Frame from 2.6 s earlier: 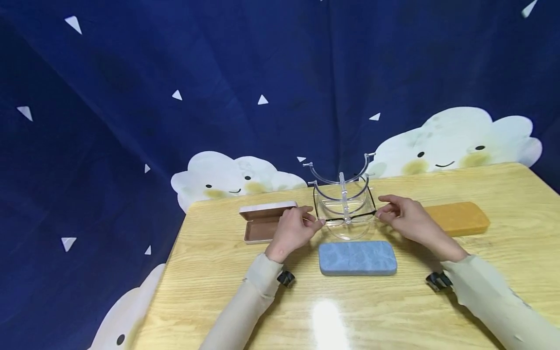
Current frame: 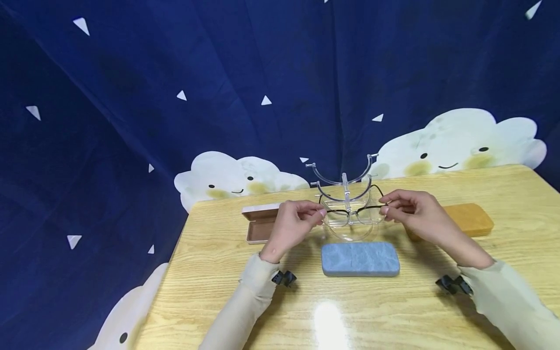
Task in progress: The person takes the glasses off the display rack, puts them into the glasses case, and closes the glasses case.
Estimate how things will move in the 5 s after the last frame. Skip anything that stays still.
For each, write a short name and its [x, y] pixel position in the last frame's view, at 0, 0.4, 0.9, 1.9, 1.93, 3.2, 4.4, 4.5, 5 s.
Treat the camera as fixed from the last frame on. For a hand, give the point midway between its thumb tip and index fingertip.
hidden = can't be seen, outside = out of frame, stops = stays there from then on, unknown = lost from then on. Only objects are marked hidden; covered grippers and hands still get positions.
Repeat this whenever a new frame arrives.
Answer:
left hand: [328, 211] [327, 211] [326, 210] [317, 207] [317, 207] [316, 196] stops
right hand: [382, 207] [385, 207] [390, 206] [399, 213] [399, 212] [391, 197] [388, 207] stops

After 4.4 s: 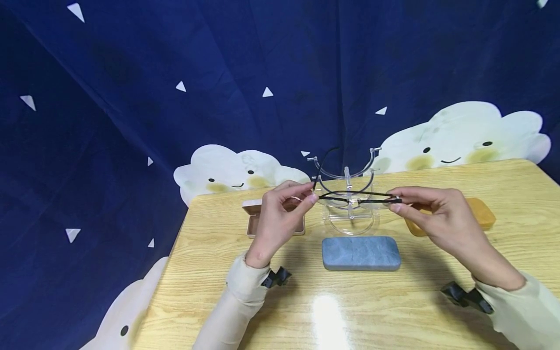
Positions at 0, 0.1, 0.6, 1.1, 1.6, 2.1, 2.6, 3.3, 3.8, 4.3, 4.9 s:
black-framed glasses: [353, 201] [354, 201] [354, 202] [354, 201] [353, 202] [343, 202] [318, 207] [282, 214] [278, 217] [275, 219] [275, 223]
left hand: [318, 191] [319, 192] [322, 193] [324, 198] [323, 199] [313, 202] [292, 203] [262, 212] [256, 215] [255, 217] [257, 221]
right hand: [391, 202] [392, 201] [392, 202] [398, 200] [394, 202] [379, 206] [351, 213] [313, 215] [304, 212] [300, 213] [296, 217]

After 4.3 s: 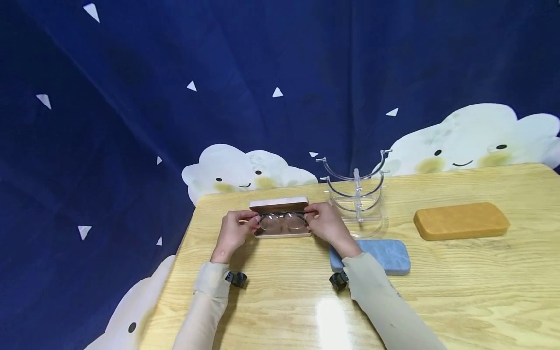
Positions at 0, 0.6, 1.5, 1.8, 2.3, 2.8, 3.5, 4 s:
left hand: [262, 217] [264, 221] [256, 210] [255, 205] [257, 207] [256, 210] [258, 224] unknown
right hand: [308, 214] [304, 218] [309, 202] [306, 198] [304, 203] [304, 207] [306, 220] unknown

